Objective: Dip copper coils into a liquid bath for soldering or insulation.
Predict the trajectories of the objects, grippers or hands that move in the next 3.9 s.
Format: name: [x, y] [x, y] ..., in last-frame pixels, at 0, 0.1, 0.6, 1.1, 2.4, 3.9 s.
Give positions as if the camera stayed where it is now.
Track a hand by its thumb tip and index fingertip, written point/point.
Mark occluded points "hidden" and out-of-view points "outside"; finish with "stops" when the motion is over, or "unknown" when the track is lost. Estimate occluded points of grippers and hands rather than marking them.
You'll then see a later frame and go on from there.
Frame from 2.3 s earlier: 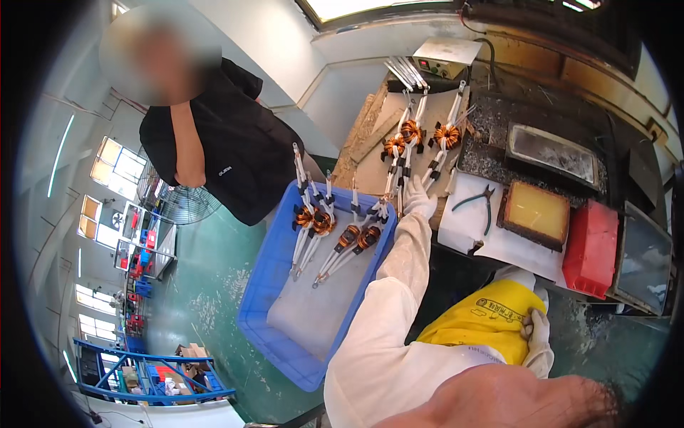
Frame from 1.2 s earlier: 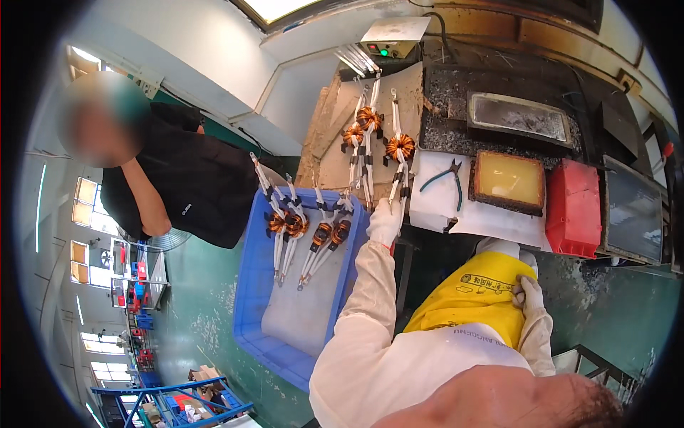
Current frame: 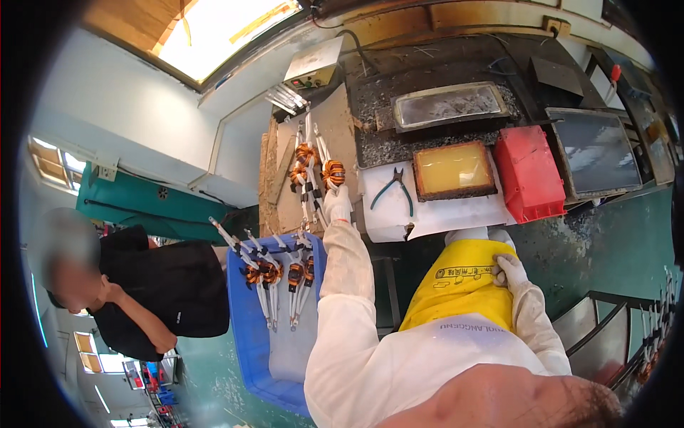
copper coil with white leads: [333, 173] [343, 173] [427, 306] [453, 309] [456, 288] [458, 289]
left hand: [343, 187]/[343, 195] [350, 187]/[353, 195] [425, 296]/[427, 290] [446, 284]/[451, 275] [385, 241]/[398, 241] [412, 263]/[424, 257]
right hand: [500, 258]/[495, 258] [503, 258]/[498, 258] [465, 285]/[450, 275] [466, 287]/[466, 268] [467, 283]/[468, 262] [469, 280]/[469, 260]

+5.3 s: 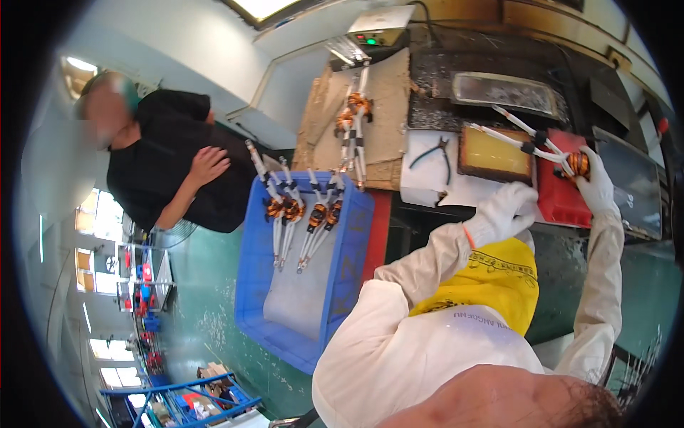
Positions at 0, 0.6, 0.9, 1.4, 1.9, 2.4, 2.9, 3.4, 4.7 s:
left hand: [528, 220]/[532, 194] [549, 157]/[554, 140] [550, 159]/[550, 144] [562, 168]/[563, 149] [559, 166]/[559, 147] [557, 161]/[553, 153] stops

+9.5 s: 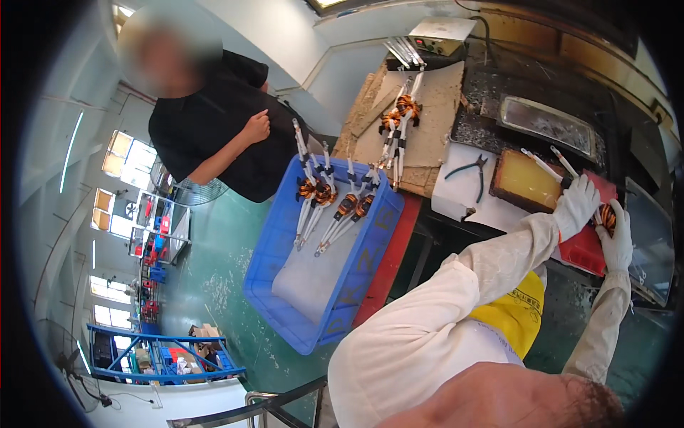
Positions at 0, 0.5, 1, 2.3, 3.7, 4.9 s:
copper coil with white leads: [606, 216] [604, 209] [605, 189] [601, 179] [597, 167] [601, 173]
left hand: [589, 204]/[590, 193] [592, 196]/[593, 190] [593, 174]/[594, 168] [592, 171]/[594, 165] stops
right hand: [606, 231]/[613, 201] [604, 224]/[612, 197] [604, 201]/[610, 175] [602, 192]/[609, 168] [600, 185]/[605, 164] [604, 184]/[607, 159]

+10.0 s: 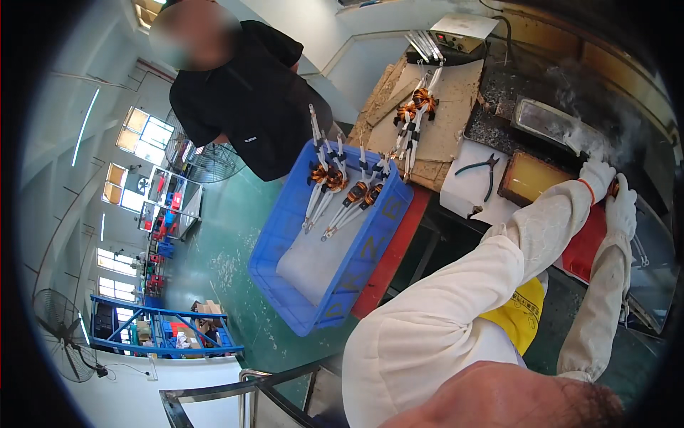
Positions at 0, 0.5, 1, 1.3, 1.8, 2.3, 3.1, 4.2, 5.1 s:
copper coil with white leads: [613, 188] [615, 199] [617, 214] [619, 216] [616, 219] [624, 235] stops
left hand: [607, 181]/[608, 175] [609, 189]/[610, 185] [609, 200]/[610, 194] [585, 216]/[594, 205] [431, 242]/[434, 225] [416, 262]/[415, 246] [418, 259]/[417, 245] [420, 270]/[409, 232] [421, 272]/[410, 233]
right hand: [615, 199]/[621, 175] [614, 209]/[623, 186] [613, 223]/[624, 200] [613, 218]/[631, 203] [606, 220]/[624, 209] [613, 229]/[635, 230] [613, 235]/[635, 236] [617, 236]/[635, 236] [619, 236]/[635, 234]

